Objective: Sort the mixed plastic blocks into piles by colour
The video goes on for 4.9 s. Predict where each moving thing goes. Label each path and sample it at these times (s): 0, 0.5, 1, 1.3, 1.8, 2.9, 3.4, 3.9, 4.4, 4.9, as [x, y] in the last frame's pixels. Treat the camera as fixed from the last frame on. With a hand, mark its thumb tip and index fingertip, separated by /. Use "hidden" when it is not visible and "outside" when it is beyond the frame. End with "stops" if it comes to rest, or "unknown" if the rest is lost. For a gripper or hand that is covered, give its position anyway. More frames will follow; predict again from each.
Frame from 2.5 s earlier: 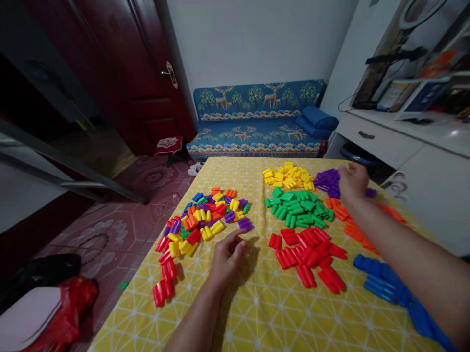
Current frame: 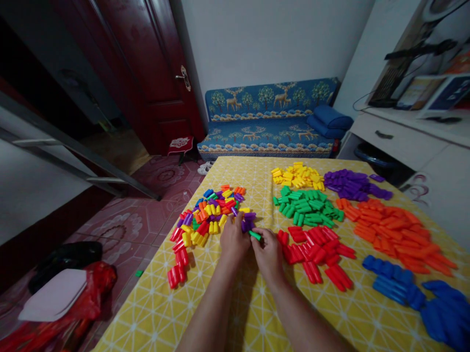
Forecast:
green block: [255, 236] [286, 214] [302, 201] hidden hidden hidden hidden hidden hidden hidden
purple block: [246, 211] [246, 211] [246, 211] [246, 208] [253, 229] [266, 218] [326, 189] hidden hidden hidden
purple block: [248, 224] [248, 224] [248, 224] [247, 219] [255, 236] stops
purple block: hidden hidden hidden hidden [247, 233] [248, 226] stops
yellow block: [241, 205] [241, 205] [241, 205] [241, 205] [241, 205] [241, 205] [241, 205] [241, 205] [248, 235] [255, 233]
left hand: [244, 232]/[242, 213] [242, 223]/[243, 214] [243, 223]/[243, 216] [239, 226]/[236, 206] [246, 226]/[251, 224] [259, 230]/[256, 220] [259, 225]/[257, 222] [258, 225]/[258, 221] [242, 218]/[246, 208] [243, 221]/[246, 213]
right hand: [254, 236]/[252, 231] [283, 221]/[285, 211] [301, 202]/[304, 193] [248, 222]/[246, 199] [254, 236]/[251, 225] [267, 223]/[265, 215] [324, 183]/[329, 186] unknown

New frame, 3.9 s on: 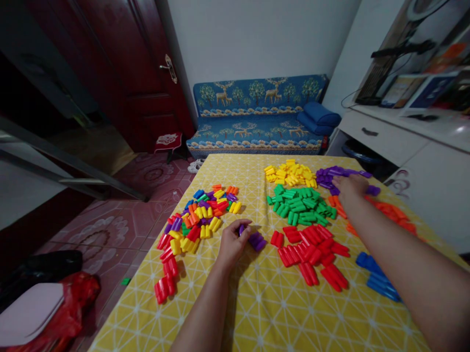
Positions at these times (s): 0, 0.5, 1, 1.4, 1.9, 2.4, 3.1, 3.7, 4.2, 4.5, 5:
purple block: [243, 230] [242, 224] [242, 228] [242, 246] stops
yellow block: [235, 207] [243, 238] [249, 235] [253, 232] [257, 230] [254, 231] [252, 232] [254, 229] [256, 229] [258, 226] hidden
yellow block: hidden hidden hidden hidden hidden hidden [235, 228] [239, 224] [243, 224] [241, 224] [242, 218]
green block: hidden hidden hidden hidden hidden [232, 214] [237, 219] [237, 202] stops
orange block: [233, 191] [233, 191] [233, 191] [237, 198] [243, 209] [250, 223] [245, 222] [249, 231] stops
left hand: [253, 227]/[252, 223] [236, 221]/[240, 209] [237, 223]/[240, 215] [246, 198]/[238, 185] [255, 212]/[258, 209] [239, 223]/[236, 215] [238, 229]/[238, 216] [237, 222]/[237, 220] [240, 222]/[240, 221] [239, 220]/[239, 217] [239, 221]/[239, 210]

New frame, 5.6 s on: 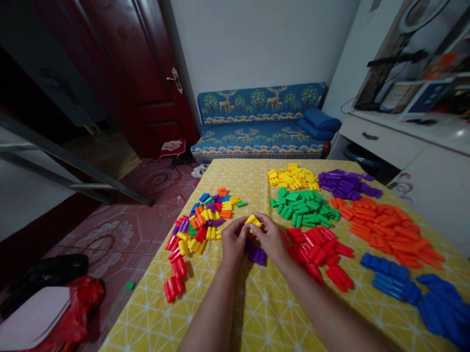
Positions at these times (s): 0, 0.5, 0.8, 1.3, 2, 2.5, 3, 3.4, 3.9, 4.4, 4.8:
yellow block: [253, 221] [285, 186] hidden hidden hidden hidden hidden hidden hidden hidden hidden
green block: [242, 204] [242, 204] [242, 204] [256, 200] [275, 194] hidden hidden hidden hidden hidden hidden
yellow block: [235, 200] [235, 200] [235, 200] [235, 200] [235, 200] [240, 202] [245, 204] [246, 214] [251, 230] [250, 228] [256, 224]
yellow block: [227, 206] [227, 206] [227, 206] [227, 206] [227, 206] [232, 213] [238, 223] [245, 232] [232, 243] [232, 235] [238, 222]
left hand: [248, 224]/[249, 218] [243, 223]/[248, 220] [237, 221]/[242, 216] [243, 208]/[250, 204] [267, 192]/[270, 184] [234, 208]/[239, 198] [241, 215]/[249, 209] [245, 221]/[245, 214] [241, 222]/[246, 226] [232, 211]/[238, 217] [226, 210]/[230, 207]
right hand: [252, 223]/[251, 214] [275, 191]/[281, 182] [256, 231]/[256, 221] [258, 231]/[253, 227] [257, 233]/[251, 230] [257, 232]/[250, 230] [257, 231]/[252, 229] [255, 231]/[260, 215] [255, 231]/[254, 214] [257, 228]/[254, 225] [260, 227]/[261, 220]

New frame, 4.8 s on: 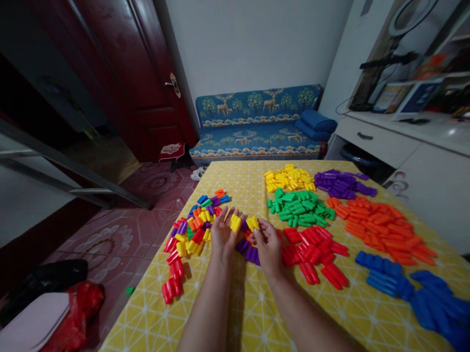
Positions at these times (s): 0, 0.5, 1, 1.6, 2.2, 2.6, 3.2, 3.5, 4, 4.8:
yellow block: [253, 224] [271, 188] [268, 181] hidden hidden hidden hidden hidden hidden hidden
yellow block: [235, 223] [237, 212] [233, 213] [230, 215] [229, 216] [231, 216] [232, 215] [234, 216] [255, 235] [261, 223]
orange block: [250, 238] [250, 238] [250, 238] [252, 236] [289, 231] [386, 204] hidden hidden hidden hidden
left hand: [223, 211]/[227, 208] [239, 216]/[232, 208] [234, 213]/[230, 207] [229, 213]/[228, 211] [228, 212]/[227, 210] [230, 212]/[229, 211] [229, 212]/[229, 210] [232, 213]/[231, 209] [255, 225]/[260, 227] [234, 232]/[240, 223]
right hand: [256, 227]/[257, 220] [272, 194]/[273, 191] [265, 195]/[263, 189] [257, 239]/[253, 227] [294, 235]/[292, 220] [374, 204]/[386, 200] [278, 254]/[274, 237] [285, 250]/[280, 248] [256, 231]/[255, 221] [245, 259]/[241, 244]

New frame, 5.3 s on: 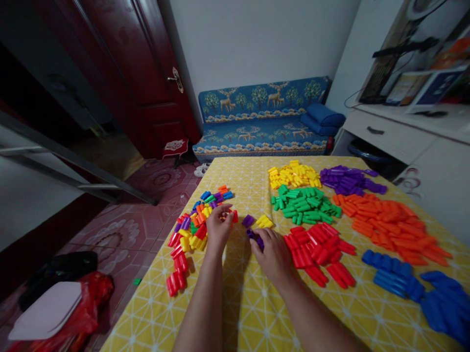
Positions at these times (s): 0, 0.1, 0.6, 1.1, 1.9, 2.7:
purple block: [258, 241] [259, 239] [260, 238] [259, 232] [260, 227] [260, 226]
purple block: [251, 235] [252, 233] [253, 229] [254, 227] stops
purple block: [248, 221] [248, 221] [249, 221] [250, 221] [251, 221] [259, 222]
left hand: [235, 215]/[232, 206] [234, 213]/[228, 202] [250, 228]/[259, 220] [254, 223]/[254, 214] [254, 224]/[255, 216] [255, 227]/[260, 218]
right hand: [254, 239]/[253, 234] [255, 238]/[254, 234] [257, 236]/[256, 232] [259, 233]/[257, 229] [264, 231]/[262, 220] [258, 233]/[262, 219]

